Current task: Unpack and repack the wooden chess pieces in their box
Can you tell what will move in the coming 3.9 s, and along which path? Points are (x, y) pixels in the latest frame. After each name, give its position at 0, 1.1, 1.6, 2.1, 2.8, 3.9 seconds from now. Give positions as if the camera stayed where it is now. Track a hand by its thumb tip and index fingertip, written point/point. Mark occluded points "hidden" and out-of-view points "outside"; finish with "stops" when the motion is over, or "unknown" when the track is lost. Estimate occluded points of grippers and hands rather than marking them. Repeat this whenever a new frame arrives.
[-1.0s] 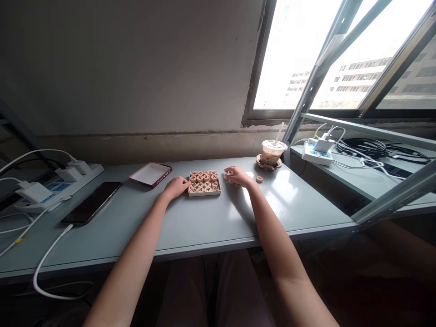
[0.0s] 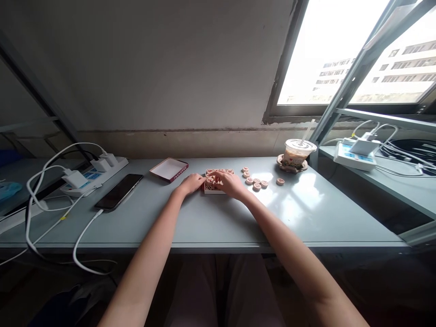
round wooden chess piece: (246, 174) (222, 177) hidden hidden hidden hidden
round wooden chess piece: (245, 170) hidden hidden (244, 170) (226, 170) hidden
round wooden chess piece: (249, 181) hidden hidden hidden hidden (232, 173)
right hand: (212, 181)/(210, 174) (221, 178)/(221, 177) (229, 174)/(228, 170) (237, 171)/(238, 171) (227, 173)/(223, 171) (227, 174)/(229, 180)

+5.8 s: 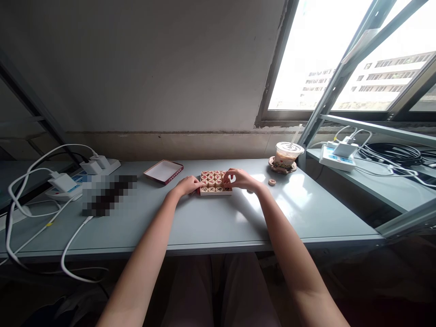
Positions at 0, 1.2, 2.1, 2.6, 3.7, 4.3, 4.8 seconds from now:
round wooden chess piece: (250, 190) hidden (247, 185) (218, 177) hidden hidden hidden
round wooden chess piece: (262, 186) (262, 186) (262, 186) (262, 186) (227, 177) hidden hidden
right hand: (225, 185)/(225, 184) (225, 177)/(228, 176) (245, 184)/(247, 181) (214, 179)/(215, 179) (228, 180)/(229, 178) (223, 177)/(227, 186) (242, 171)/(246, 172)

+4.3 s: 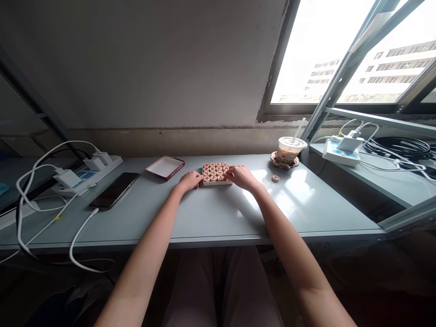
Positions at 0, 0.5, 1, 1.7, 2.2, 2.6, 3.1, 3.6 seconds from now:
printed chess box lid: (165, 167) (165, 167) (165, 167) (165, 167) (165, 166) (174, 159) (206, 153) (217, 168)
round wooden chess piece: (275, 178) (275, 178) (256, 177) (230, 175) (228, 176) (229, 175) hidden hidden
left hand: (203, 178)/(201, 187) (204, 177)/(201, 187) (204, 177)/(202, 187) (199, 174)/(199, 183) (179, 172)/(180, 169) (181, 163)/(182, 163) (188, 153)/(192, 155) (202, 168)/(201, 176)
right hand: (224, 173)/(228, 181) (244, 167)/(247, 167) (274, 175)/(274, 174) (229, 179)/(229, 177) (227, 178)/(227, 177) (227, 177)/(229, 174) (227, 160)/(222, 167) (227, 168)/(234, 181)

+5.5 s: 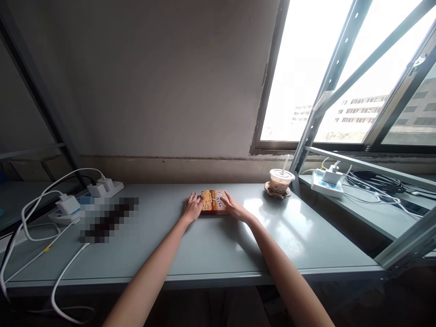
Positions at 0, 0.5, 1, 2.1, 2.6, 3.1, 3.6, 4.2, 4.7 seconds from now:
chess box base tray: (215, 213) (215, 213) (216, 203) (212, 215) stops
printed chess box lid: (214, 201) (204, 182) (162, 201) stops
round wooden chess piece: hidden hidden hidden (222, 202) (222, 202) (233, 198) hidden hidden hidden
round wooden chess piece: hidden hidden hidden hidden hidden hidden (224, 204) (238, 203) hidden
left hand: (204, 197)/(203, 197) (203, 194)/(202, 178) (194, 195)/(196, 188) (198, 201)/(202, 199) stops
right hand: (222, 197)/(224, 190) (233, 186)/(223, 180) (222, 196)/(224, 191) (224, 202)/(222, 201) (223, 201)/(222, 200) (234, 195)/(235, 195) (221, 207)/(221, 207) (237, 200)/(239, 202) (220, 215)/(221, 213)

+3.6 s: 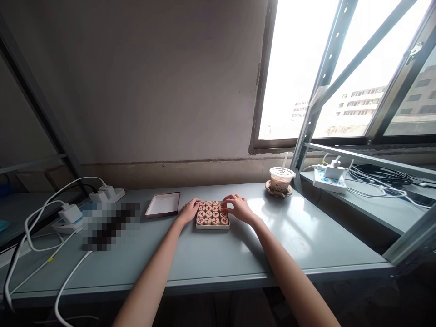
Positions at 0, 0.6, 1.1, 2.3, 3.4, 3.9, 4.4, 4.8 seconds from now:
round wooden chess piece: (223, 205) (238, 204) hidden (257, 202) stops
round wooden chess piece: hidden hidden (223, 211) (247, 206) hidden hidden (261, 205) (261, 205)
round wooden chess piece: hidden hidden hidden hidden (243, 212) (250, 211) (257, 210) (257, 210)
right hand: (220, 209)/(221, 208) (237, 201)/(239, 202) (220, 217)/(221, 214) (245, 198)/(246, 199) (243, 207)/(246, 207) (230, 202)/(228, 197) (226, 203)/(221, 196) (220, 206)/(212, 203)

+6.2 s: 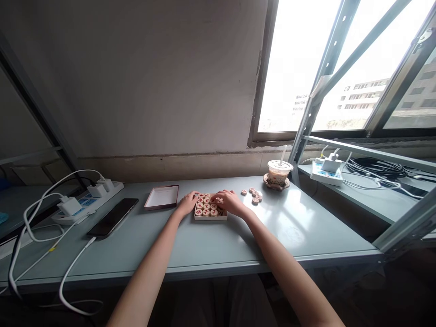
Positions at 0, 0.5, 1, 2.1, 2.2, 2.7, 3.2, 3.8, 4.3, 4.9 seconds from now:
round wooden chess piece: (214, 199) (232, 198) (248, 196) hidden hidden hidden hidden hidden hidden hidden
round wooden chess piece: hidden hidden (220, 200) (236, 200) (246, 200) hidden hidden hidden hidden hidden
round wooden chess piece: hidden hidden hidden hidden hidden (208, 195) (227, 189) (243, 192) hidden hidden
round wooden chess piece: hidden hidden hidden hidden hidden hidden hidden (204, 198) (240, 197) (245, 194)
right hand: (215, 201)/(212, 200) (236, 195)/(232, 191) (219, 202)/(218, 201) (236, 203)/(235, 201) (248, 201)/(245, 201) (211, 199)/(205, 193) (226, 189)/(228, 188) (211, 203)/(202, 201) (238, 196)/(237, 195) (212, 208)/(206, 208)

